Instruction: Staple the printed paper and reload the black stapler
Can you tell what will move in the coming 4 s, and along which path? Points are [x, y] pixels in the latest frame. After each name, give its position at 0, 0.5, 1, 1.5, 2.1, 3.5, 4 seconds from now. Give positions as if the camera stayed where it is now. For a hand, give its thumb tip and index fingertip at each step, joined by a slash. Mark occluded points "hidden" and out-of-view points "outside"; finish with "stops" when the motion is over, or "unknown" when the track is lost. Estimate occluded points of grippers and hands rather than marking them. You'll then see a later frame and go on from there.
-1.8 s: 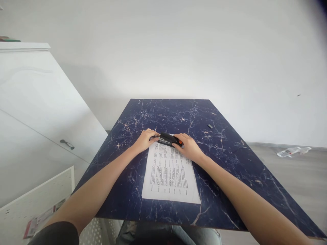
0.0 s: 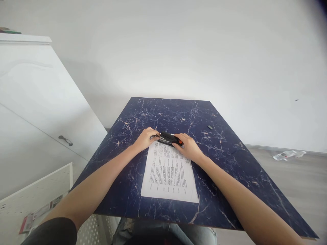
black stapler: [170, 140] [170, 139] [170, 140] [170, 139] [171, 139] [172, 142] [192, 145]
printed paper sheets: [170, 170] [170, 170] [170, 170] [170, 170] [170, 170] [175, 167] [197, 169]
left hand: [159, 138]/[160, 137] [159, 137]/[160, 137] [158, 137]/[159, 137] [154, 134]/[154, 134] [160, 138]/[161, 136] [159, 149]/[161, 138] [156, 136]/[159, 137]
right hand: [175, 143]/[173, 137] [175, 143]/[173, 137] [175, 143]/[173, 137] [175, 146]/[174, 136] [175, 146]/[174, 135] [176, 150]/[176, 144] [198, 154]/[201, 149]

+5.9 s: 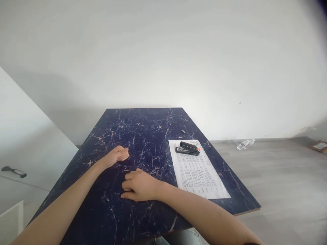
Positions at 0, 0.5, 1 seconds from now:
left hand: [128, 149]/[117, 158] [129, 147]/[123, 161] [134, 150]/[134, 158]
right hand: [121, 200]/[130, 193] [122, 199]/[130, 193] [126, 207]/[127, 204]

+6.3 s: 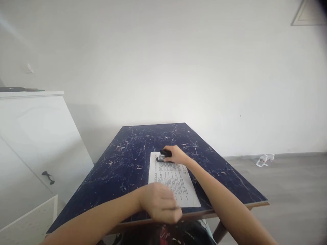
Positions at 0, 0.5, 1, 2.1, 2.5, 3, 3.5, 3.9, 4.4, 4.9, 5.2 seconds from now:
black stapler: [165, 156] [192, 140] [189, 145] [187, 146] [187, 145] [187, 146] [187, 146] [187, 146] [183, 147] stops
printed paper sheets: [171, 177] [171, 177] [171, 177] [170, 178] [165, 173] [166, 171] [166, 171] [165, 171] [163, 170] [161, 169] [163, 171]
left hand: [174, 213]/[170, 215] [149, 151]/[151, 154] [154, 153]/[154, 157] [157, 159]/[157, 152] [152, 156]/[154, 151] [152, 155]/[153, 150] [151, 155]/[153, 150] [151, 155]/[153, 150] [149, 154]/[152, 150] stops
right hand: [165, 159]/[164, 152] [190, 142]/[192, 139] [188, 146]/[189, 142] [187, 149]/[186, 144] [187, 149]/[185, 144] [186, 149]/[186, 145] [186, 149]/[186, 145] [186, 149]/[185, 145] [181, 149]/[179, 145] stops

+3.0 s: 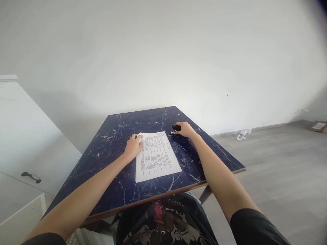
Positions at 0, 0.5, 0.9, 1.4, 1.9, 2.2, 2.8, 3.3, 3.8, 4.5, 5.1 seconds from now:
black stapler: [176, 129] [176, 129] [176, 129] [172, 131] [172, 132] stops
right hand: [176, 132]/[175, 128] [176, 132]/[175, 128] [176, 132]/[175, 128] [170, 133]/[169, 129] [170, 133]/[168, 130] [170, 133]/[168, 130] [166, 129]/[167, 131] [165, 129]/[166, 131] [166, 129]/[166, 132] [166, 129]/[166, 134] [165, 132]/[166, 137]

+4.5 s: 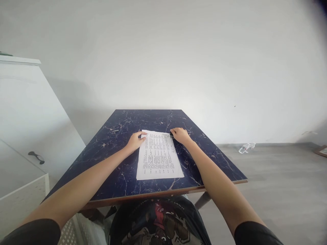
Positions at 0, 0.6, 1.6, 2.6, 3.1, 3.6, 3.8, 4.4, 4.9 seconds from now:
black stapler: [173, 135] [175, 135] [179, 131] [160, 140] [157, 140] [158, 140] [158, 140] [159, 138] [154, 134]
left hand: [145, 138]/[147, 135] [145, 138]/[147, 135] [153, 149]/[155, 143] [151, 146]/[151, 140] [151, 146]/[150, 141] [150, 145]/[150, 140] [149, 143]/[150, 141] [147, 142]/[144, 143] [145, 134]/[146, 133]
right hand: [172, 130]/[171, 135] [170, 133]/[170, 138] [182, 135]/[181, 131] [168, 132]/[165, 132] [165, 136]/[163, 136] [164, 134]/[163, 136] [162, 141]/[162, 138] [163, 140]/[164, 138] [163, 136]/[160, 133]

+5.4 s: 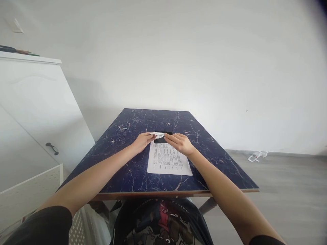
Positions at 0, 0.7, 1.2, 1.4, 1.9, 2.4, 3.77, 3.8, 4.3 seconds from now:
black stapler: [162, 137] [168, 129] [168, 138] stops
strip of staples: hidden [144, 126] [155, 139] [155, 138] [157, 141] [154, 137] [145, 128] [146, 129] [150, 131]
left hand: [155, 133]/[156, 135] [146, 126]/[146, 124] [161, 139]/[161, 137] [160, 137]/[160, 136] [163, 142]/[161, 144] [160, 137]/[159, 137] [145, 127]/[146, 128] [145, 127]/[147, 128] [152, 131]/[153, 131]
right hand: [168, 140]/[164, 142] [170, 134]/[172, 132] [167, 141]/[171, 140] [166, 139]/[170, 138] [163, 145]/[160, 142] [170, 136]/[167, 134] [192, 130]/[188, 129] [190, 130]/[186, 130] [180, 133]/[175, 134]

